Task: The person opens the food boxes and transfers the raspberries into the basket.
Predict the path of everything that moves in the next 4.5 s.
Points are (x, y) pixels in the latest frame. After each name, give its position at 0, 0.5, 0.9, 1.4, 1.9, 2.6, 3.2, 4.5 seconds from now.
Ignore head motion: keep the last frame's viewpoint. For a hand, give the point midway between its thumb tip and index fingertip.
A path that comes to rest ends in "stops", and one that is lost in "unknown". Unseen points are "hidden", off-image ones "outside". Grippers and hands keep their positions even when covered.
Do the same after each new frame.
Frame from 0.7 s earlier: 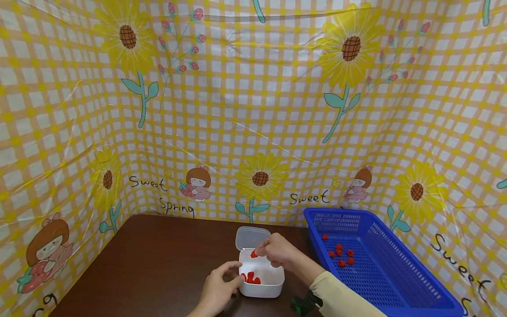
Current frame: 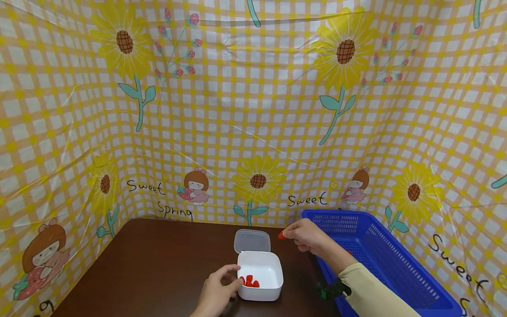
red raspberry: (281, 236) (305, 227) (319, 228) (331, 235) (333, 246) (335, 261) stops
right hand: (295, 234) (318, 224) (332, 227) (348, 234) unknown

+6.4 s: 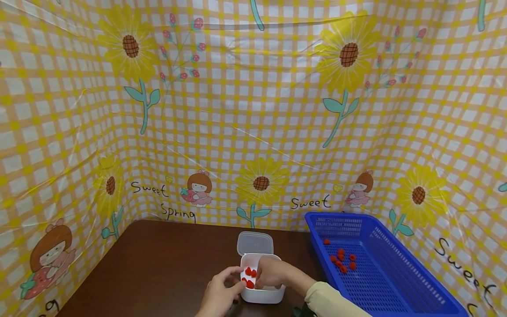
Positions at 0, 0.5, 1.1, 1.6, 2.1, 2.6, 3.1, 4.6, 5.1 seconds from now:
red raspberry: (253, 274) (258, 269) (255, 271) (251, 270) (249, 272) (248, 273) (252, 265) (314, 227) (325, 234)
right hand: (271, 284) (275, 275) (273, 274) (271, 274) (266, 274) (266, 274) (267, 266) (327, 228) (342, 232)

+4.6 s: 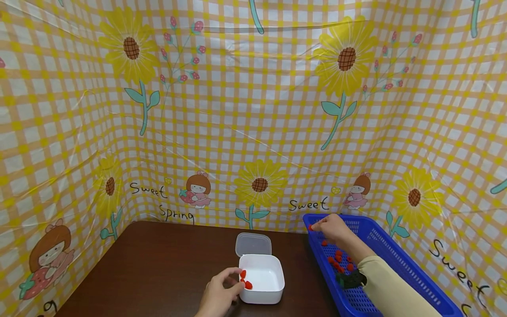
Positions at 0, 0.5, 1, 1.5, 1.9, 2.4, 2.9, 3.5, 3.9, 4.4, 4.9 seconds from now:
red raspberry: (312, 228) (323, 235) (330, 244) hidden hidden hidden hidden hidden hidden hidden hidden
right hand: (324, 229) (340, 233) (346, 242) (344, 240) (332, 235) (315, 233) (300, 244) (283, 260) (276, 266) (271, 277) (272, 285)

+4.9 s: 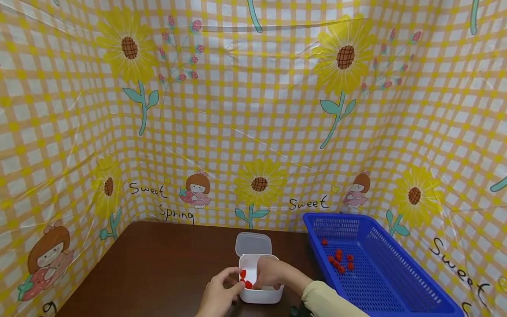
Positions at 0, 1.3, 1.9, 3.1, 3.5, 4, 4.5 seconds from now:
red raspberry: hidden (246, 277) (245, 277) (251, 269) (261, 258) (279, 243) (300, 235)
right hand: (272, 284) (262, 277) (261, 276) (265, 268) (273, 256) (291, 241) (313, 232)

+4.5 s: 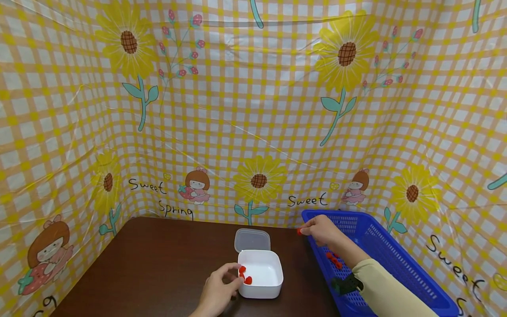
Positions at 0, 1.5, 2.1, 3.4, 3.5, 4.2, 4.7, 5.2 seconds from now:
red raspberry: (299, 232) (343, 260) stops
right hand: (312, 229) (356, 245) (354, 242) (303, 234) (300, 236) (285, 246) (273, 253) (265, 256)

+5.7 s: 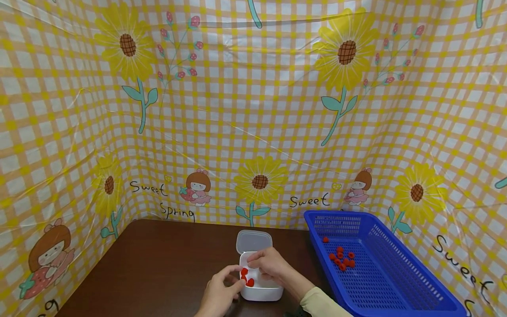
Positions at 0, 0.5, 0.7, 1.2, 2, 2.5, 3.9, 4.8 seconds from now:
red raspberry: (244, 271) (244, 271) (244, 271) (243, 272) (244, 272) (245, 273) (266, 247) (306, 227)
right hand: (261, 262) (259, 267) (259, 269) (259, 273) (262, 275) (262, 274) (283, 247) (320, 227)

